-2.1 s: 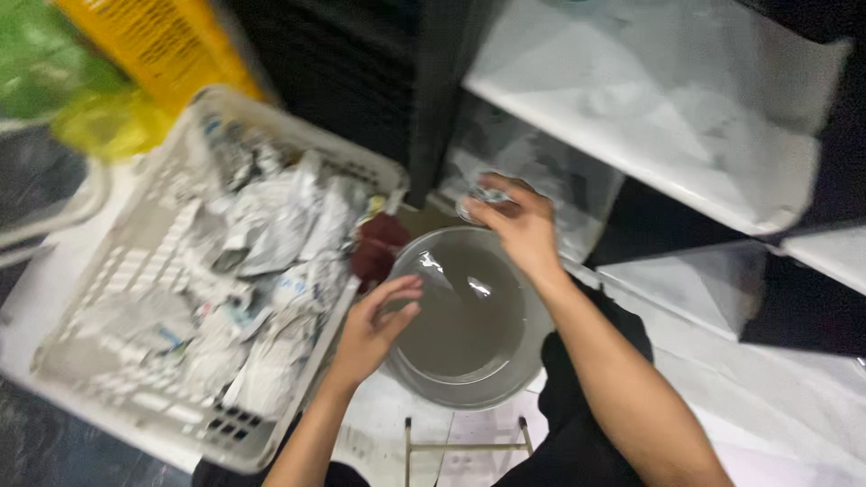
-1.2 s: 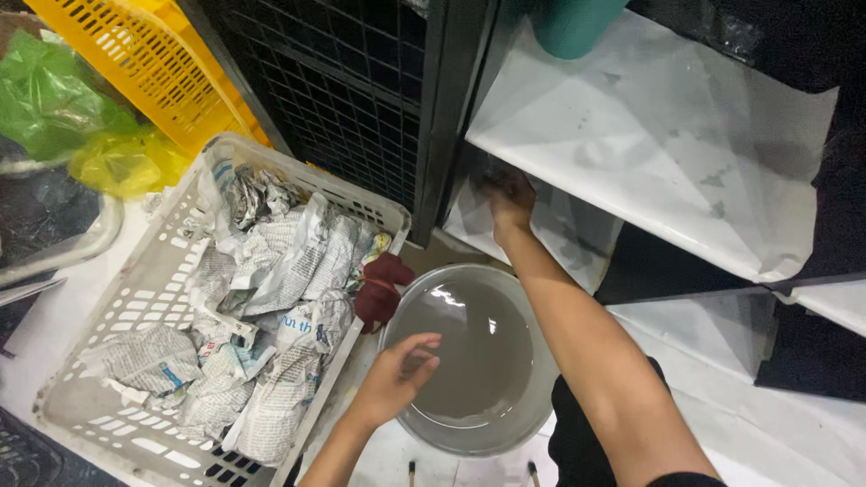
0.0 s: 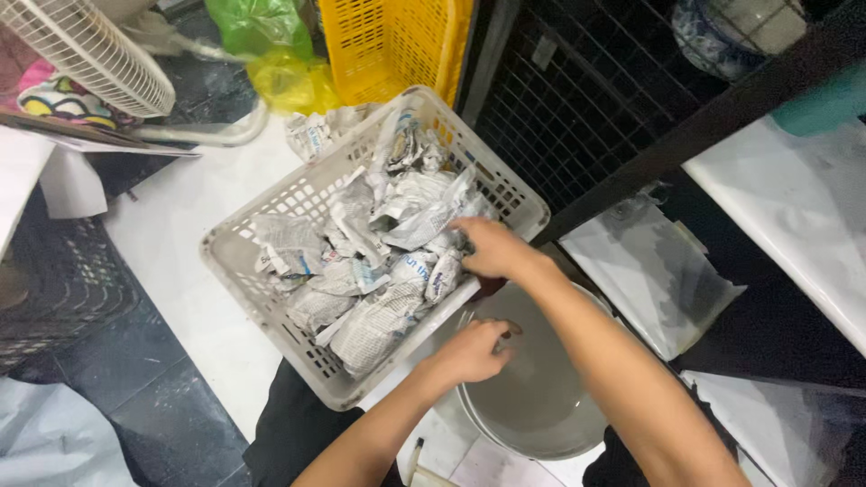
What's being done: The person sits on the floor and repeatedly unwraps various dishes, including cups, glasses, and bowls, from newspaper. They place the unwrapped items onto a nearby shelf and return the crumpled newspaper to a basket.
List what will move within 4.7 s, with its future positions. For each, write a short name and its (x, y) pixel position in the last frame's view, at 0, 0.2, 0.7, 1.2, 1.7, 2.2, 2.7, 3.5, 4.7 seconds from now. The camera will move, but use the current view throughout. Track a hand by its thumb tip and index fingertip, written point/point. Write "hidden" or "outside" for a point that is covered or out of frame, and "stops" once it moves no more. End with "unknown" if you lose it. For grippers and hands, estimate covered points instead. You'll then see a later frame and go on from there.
small newspaper wrapping: (444, 275) (444, 275) (444, 271) (437, 263) (519, 354) (522, 362) (516, 358) (520, 379) (519, 363)
left hand: (510, 354)/(518, 334) (504, 356)/(513, 329) (502, 356)/(503, 329) (505, 346)/(506, 318) (494, 348)/(503, 335) (489, 355)/(497, 345) (469, 350)/(515, 336) (494, 404)/(516, 379) (469, 330)/(520, 345)
right hand: (473, 260)/(453, 223) (480, 240)/(465, 206) (475, 257)/(453, 242) (457, 256)/(452, 247) (541, 343)/(524, 333) (536, 359)/(524, 349) (530, 389)/(520, 364) (519, 379)/(528, 334) (522, 383)/(530, 376)

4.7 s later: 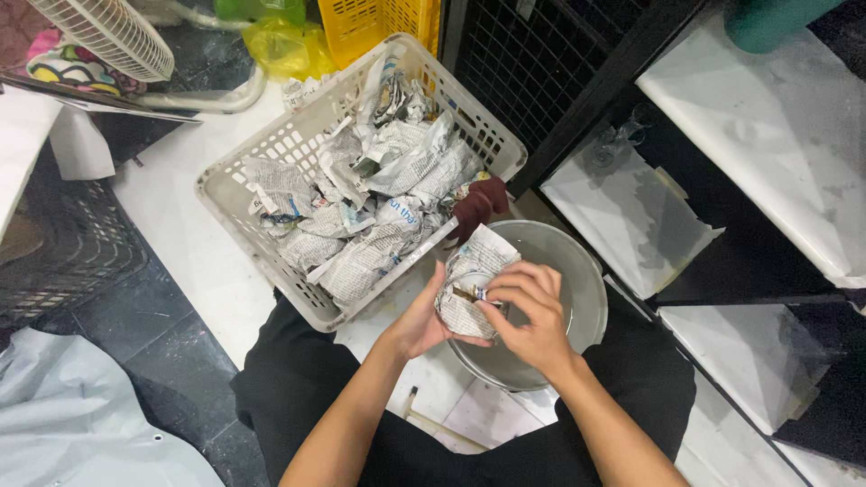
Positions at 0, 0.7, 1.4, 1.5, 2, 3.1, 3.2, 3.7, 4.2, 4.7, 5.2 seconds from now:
small newspaper wrapping: (476, 284) (475, 278) (480, 281) (483, 282) (478, 277) (469, 266) (467, 263) (469, 263) (467, 260) (492, 261) (478, 273)
small white saucer: hidden hidden hidden hidden hidden hidden (510, 278) (576, 250) (500, 354) (489, 317) (487, 326)
left hand: (436, 261)/(487, 278) (448, 270)/(482, 272) (460, 275)/(487, 280) (459, 274)/(489, 278) (446, 266)/(489, 274) (426, 257)/(443, 247) (443, 267)/(448, 254) (446, 283)/(447, 262) (444, 290)/(461, 283) (448, 295)/(470, 268) (464, 297)/(463, 288)
right hand: (482, 305)/(489, 297) (496, 309)/(491, 305) (482, 319)/(485, 293) (478, 311)/(482, 290) (480, 318)/(485, 308) (517, 280)/(511, 271) (521, 275)/(517, 270) (596, 250)/(583, 241) (504, 328)/(493, 323) (499, 296)/(492, 293) (497, 303)/(489, 301)

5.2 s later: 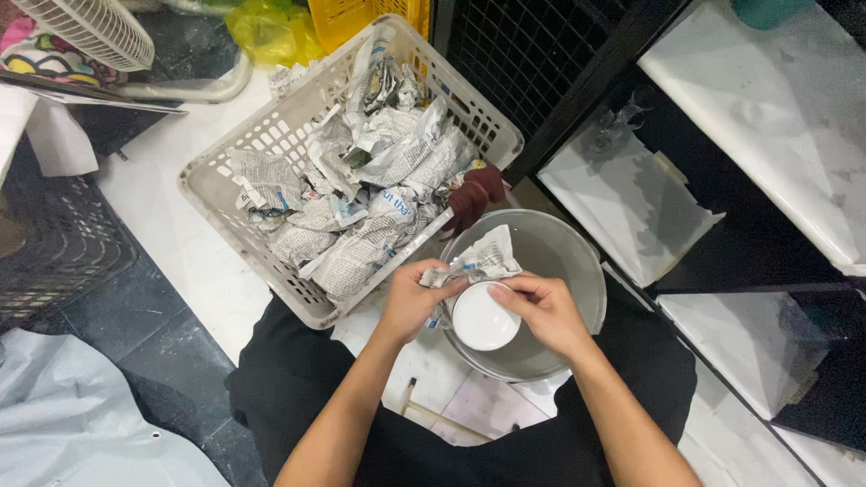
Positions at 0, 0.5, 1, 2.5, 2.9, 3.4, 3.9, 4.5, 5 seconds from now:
small newspaper wrapping: (476, 262) (466, 292) (459, 287) (343, 172) (358, 73) (360, 93) (345, 101) stops
small white saucer: (486, 317) (549, 302) (535, 303) (500, 277) (508, 260) (533, 231) (628, 183) (859, 51) outside
left hand: (462, 287)/(461, 277) (458, 288)/(463, 272) (451, 288)/(461, 283) (349, 184)/(338, 157) (339, 92)/(347, 76) (352, 121)/(345, 81) (431, 200)/(439, 186) (487, 297)/(499, 291) (494, 287)/(507, 283)
right hand: (497, 293)/(488, 291) (538, 268)/(511, 273) (530, 269)/(497, 273) (512, 253)/(498, 258) (519, 251)/(506, 245) (550, 242)/(540, 227) (641, 208)/(632, 192) outside/(850, 84) outside/(854, 35)

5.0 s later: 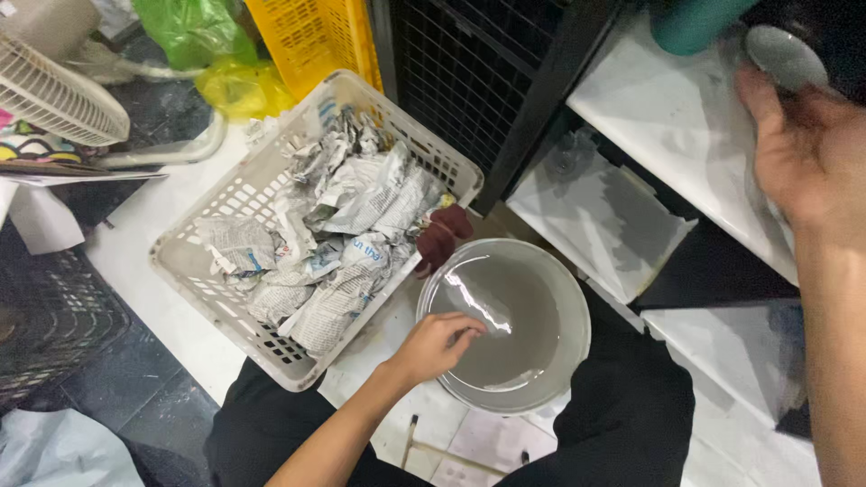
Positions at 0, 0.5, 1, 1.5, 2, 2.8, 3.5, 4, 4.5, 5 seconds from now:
small white saucer: (786, 60) (754, 63) hidden hidden hidden hidden hidden hidden hidden hidden
large newspaper wrapping: (338, 294) (338, 294) (338, 294) (345, 274) (336, 291) (324, 270) (419, 276) (426, 279) (446, 275) (435, 274)
left hand: (471, 333)/(483, 327) (466, 325)/(477, 319) (341, 258)/(339, 238) (364, 297)/(350, 279) (365, 305)/(345, 278) (338, 290)/(356, 260) (419, 309)/(433, 276) (427, 302)/(427, 274) (440, 297)/(447, 273) (404, 278)/(419, 263)
right hand: (825, 84)/(772, 74) (694, 138)/(658, 154) (408, 236)/(405, 221) (373, 242)/(400, 234) (349, 261)/(378, 233) (396, 274)/(405, 236) (442, 293)/(450, 259) (483, 331)/(434, 293) (451, 285)/(441, 272) (488, 265)/(467, 261)

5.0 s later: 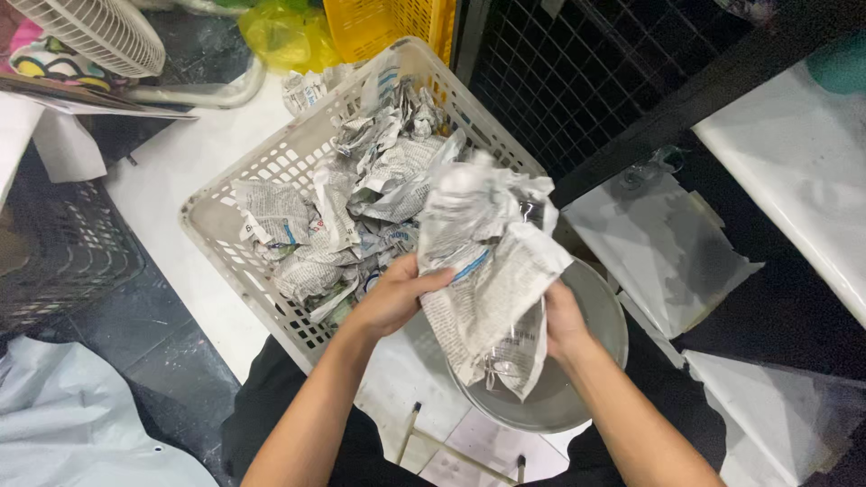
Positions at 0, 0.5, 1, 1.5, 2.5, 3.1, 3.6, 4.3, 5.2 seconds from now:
large newspaper wrapping: (489, 277) (469, 280) (447, 276) (438, 273) (450, 272) (459, 268) (448, 262) (466, 229) (453, 273)
clear glass carafe: (530, 216) (534, 291) (520, 305) (541, 302) (534, 310) (532, 322) (529, 328) (520, 346) (541, 328)
left hand: (451, 275)/(465, 258) (430, 281)/(444, 250) (404, 278)/(417, 247) (386, 274)/(396, 242) (444, 282)/(418, 198) (445, 280)/(440, 232) (434, 256)/(442, 241) (448, 257)/(393, 198) (453, 286)/(437, 265)
right hand: (538, 269)/(511, 260) (543, 276)/(505, 265) (534, 271)/(508, 255) (542, 270)/(514, 248) (542, 279)/(497, 250) (538, 293)/(496, 256) (530, 297)/(489, 253) (521, 361)/(473, 274) (546, 332)/(497, 259)

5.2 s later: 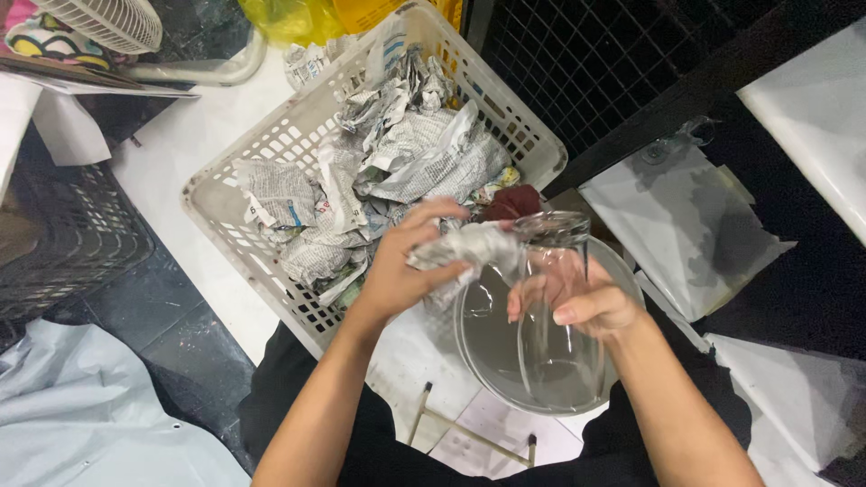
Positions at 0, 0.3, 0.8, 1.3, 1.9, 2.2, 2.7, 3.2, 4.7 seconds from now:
large newspaper wrapping: (463, 254) (454, 249) (470, 269) (459, 274) (446, 231) (462, 248) (394, 218) (349, 135) hidden
clear glass carafe: (558, 311) (547, 322) (535, 328) (528, 328) (535, 333) (527, 321) (530, 327) (498, 333) outside
left hand: (463, 268)/(446, 246) (455, 237)/(444, 226) (450, 270)/(461, 236) (422, 270)/(445, 258) (449, 248)/(440, 216) (471, 267)/(477, 223) (400, 229)/(409, 186) (342, 161)/(354, 138) outside
right hand: (564, 315)/(510, 238) (549, 334)/(498, 246) (529, 339)/(488, 269) (513, 345)/(485, 272) (538, 338)/(479, 252) (520, 315)/(489, 255) (538, 311)/(481, 245) (499, 287)/(456, 267) (774, 465)/outside

